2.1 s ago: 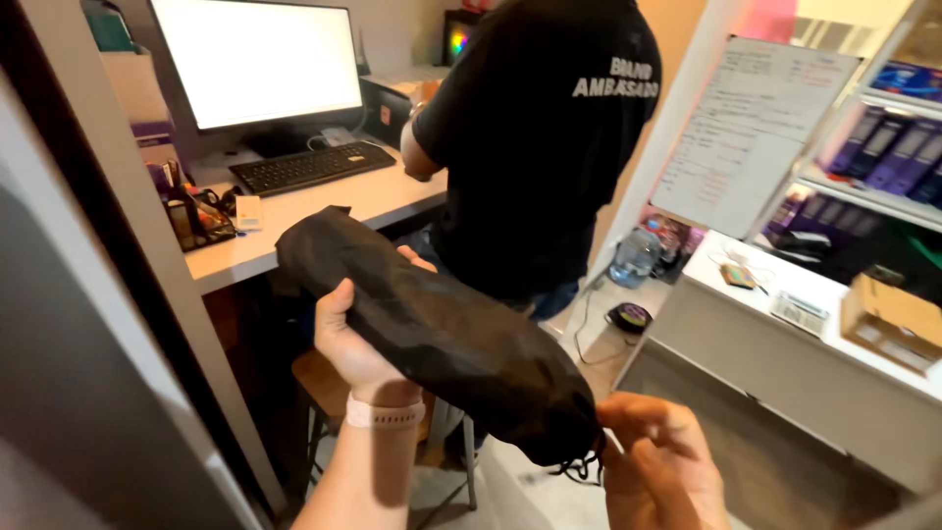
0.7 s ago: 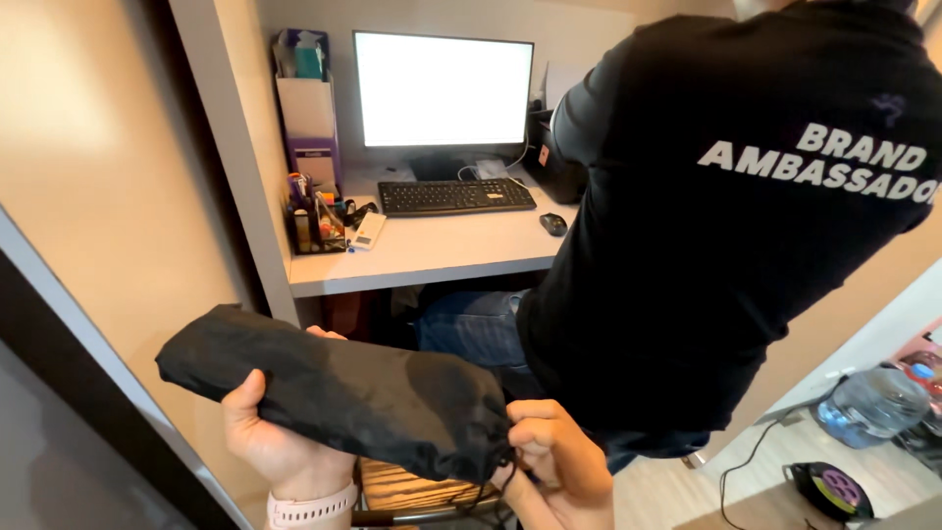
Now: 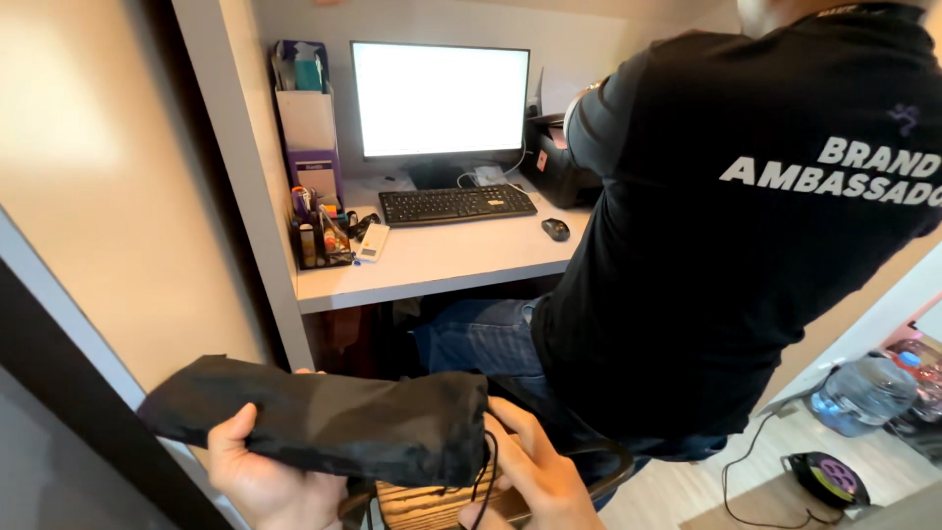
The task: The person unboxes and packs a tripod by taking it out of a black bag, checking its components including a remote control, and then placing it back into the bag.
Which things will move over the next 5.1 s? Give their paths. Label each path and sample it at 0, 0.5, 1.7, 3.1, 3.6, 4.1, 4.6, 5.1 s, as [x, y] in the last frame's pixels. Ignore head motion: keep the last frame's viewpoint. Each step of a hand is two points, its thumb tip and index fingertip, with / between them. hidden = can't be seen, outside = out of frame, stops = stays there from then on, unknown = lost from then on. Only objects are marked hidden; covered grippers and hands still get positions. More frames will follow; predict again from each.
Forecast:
black drawstring bag: [324, 423] [349, 432] [305, 428] [257, 376] [289, 307] [152, 192] [326, 390] [358, 403]
black folding tripod: hidden hidden hidden hidden [506, 483] [514, 417] [503, 380] [497, 376]
small black remote control: hidden hidden hidden hidden hidden [473, 349] [482, 296] [475, 293]
left hand: [247, 405]/[281, 371] [270, 407]/[307, 361] [228, 432]/[276, 374] [164, 378]/[272, 323] [171, 226]/[231, 238] [104, 173]/[123, 164] [319, 339]/[337, 327] [338, 377]/[334, 402]
right hand: [460, 501]/[478, 416] [539, 424]/[517, 402] [512, 448]/[506, 408] [476, 486]/[464, 485] outside/[472, 491] outside/[533, 496] outside/[515, 485] [532, 524]/[502, 478]

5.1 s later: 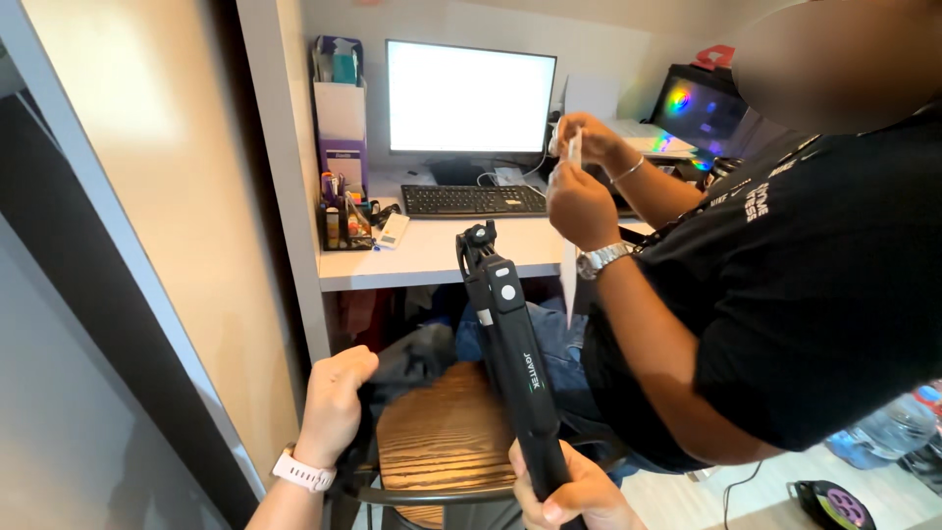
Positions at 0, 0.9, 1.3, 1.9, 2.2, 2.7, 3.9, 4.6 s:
black drawstring bag: [386, 386] [504, 450] [501, 441] [285, 378] [258, 397] [237, 417] [283, 449] [443, 502]
black folding tripod: [523, 368] [463, 375] [464, 375] [448, 404] [444, 406] [419, 401] [425, 379] [465, 382]
small black remote control: [505, 287] [455, 336] [463, 339] hidden hidden hidden hidden hidden
left hand: [369, 359]/[362, 383] [481, 411]/[473, 367] [482, 404]/[474, 366] [440, 406]/[434, 353] [433, 425]/[438, 364] [418, 428]/[418, 366] [446, 401]/[429, 364] [464, 414]/[468, 401]
right hand: [553, 512]/[523, 467] [609, 328]/[639, 277] [599, 315]/[625, 266] [507, 432]/[493, 378] [516, 429]/[488, 392] [502, 438]/[477, 394] [460, 423]/[452, 364] [510, 457]/[479, 435]

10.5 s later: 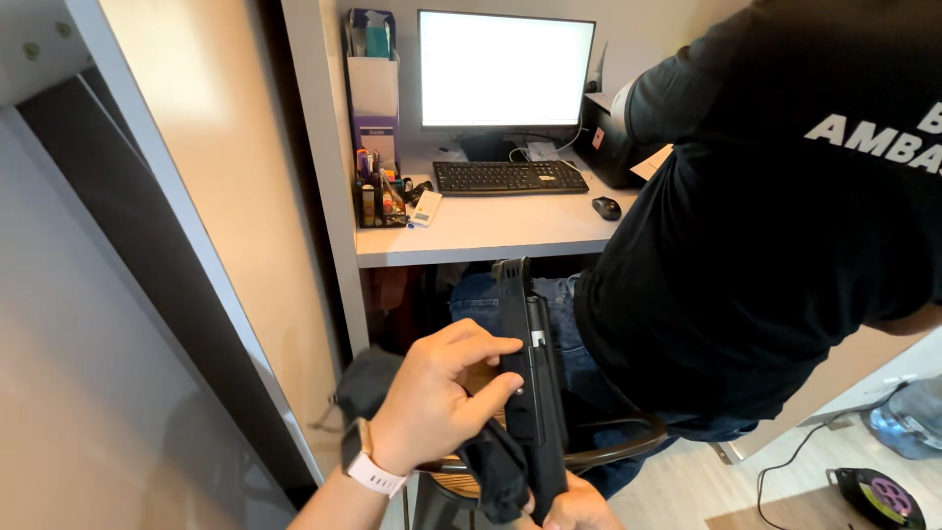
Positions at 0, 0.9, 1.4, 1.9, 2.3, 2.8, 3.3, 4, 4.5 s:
black drawstring bag: [380, 390] [359, 328] [370, 338] [359, 378] [493, 487] [431, 437] [433, 458] [434, 468] [424, 468]
black folding tripod: [536, 390] [529, 400] [532, 392] [532, 393] [516, 376] [528, 370] [531, 380] [535, 383] [522, 376]
left hand: [512, 380]/[514, 350] [483, 377]/[493, 356] [502, 379]/[499, 355] [484, 361]/[482, 344] [507, 363]/[540, 391] [572, 415]/[582, 414] [574, 428]/[581, 430] [577, 427]/[581, 438] [559, 414]/[565, 425]
right hand: [555, 513]/[522, 473] [555, 524]/[539, 505] [565, 518]/[548, 502] [548, 497]/[537, 499] [538, 493]/[523, 476] [585, 386]/[578, 343] [568, 378]/[560, 352] [573, 347]/[570, 332] [552, 334]/[551, 321]

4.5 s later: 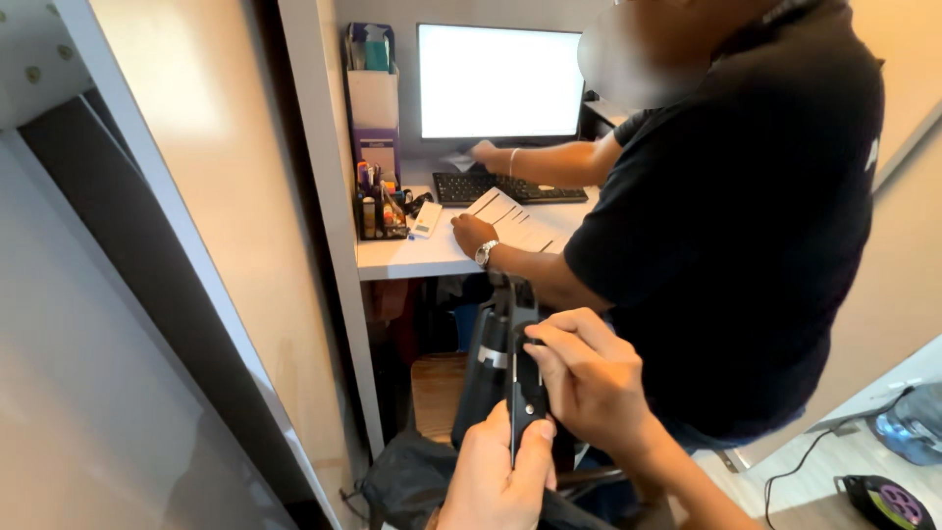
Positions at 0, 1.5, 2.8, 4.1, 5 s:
black drawstring bag: [412, 478] [531, 310] [539, 299] [525, 314] [459, 348]
black folding tripod: [508, 386] [477, 268] [488, 259] [479, 272] [478, 261]
left hand: [544, 422]/[550, 434] [518, 253]/[514, 271] [527, 243]/[524, 263] [525, 254]/[522, 274] [457, 276]/[474, 285]
right hand: [536, 344]/[535, 330] [508, 233]/[512, 240] [512, 225]/[519, 237] [512, 236]/[511, 247] [501, 276]/[465, 257]

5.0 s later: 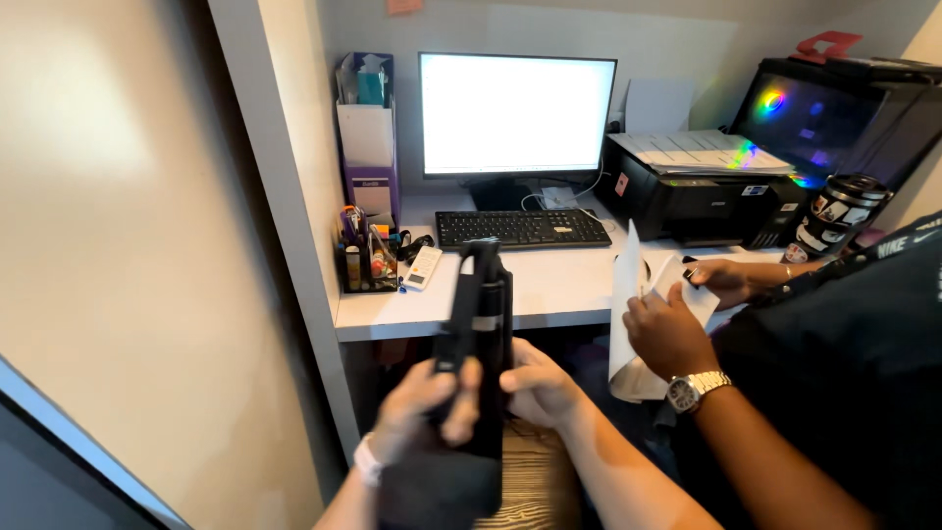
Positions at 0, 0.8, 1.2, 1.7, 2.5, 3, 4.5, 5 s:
black drawstring bag: [439, 483] [447, 468] [484, 506] [412, 466] hidden hidden hidden hidden
black folding tripod: [477, 353] [464, 344] [462, 344] [498, 368] [521, 375] [533, 390] [525, 396] [523, 396]
small black remote control: hidden [439, 280] [449, 280] [529, 295] [561, 305] [588, 295] [620, 295] [610, 304]
left hand: [444, 377]/[469, 385] [418, 346]/[459, 348] [466, 426]/[479, 364] [527, 451]/[500, 376] [541, 465]/[511, 388] [549, 485]/[519, 401] [549, 491]/[518, 407] [548, 494]/[517, 410]
right hand: [504, 380]/[463, 341] [442, 375]/[452, 315] [448, 372]/[458, 330] [521, 334]/[521, 260] [558, 328]/[558, 276] [580, 318]/[599, 269] [646, 310]/[605, 260] [633, 319]/[602, 260]

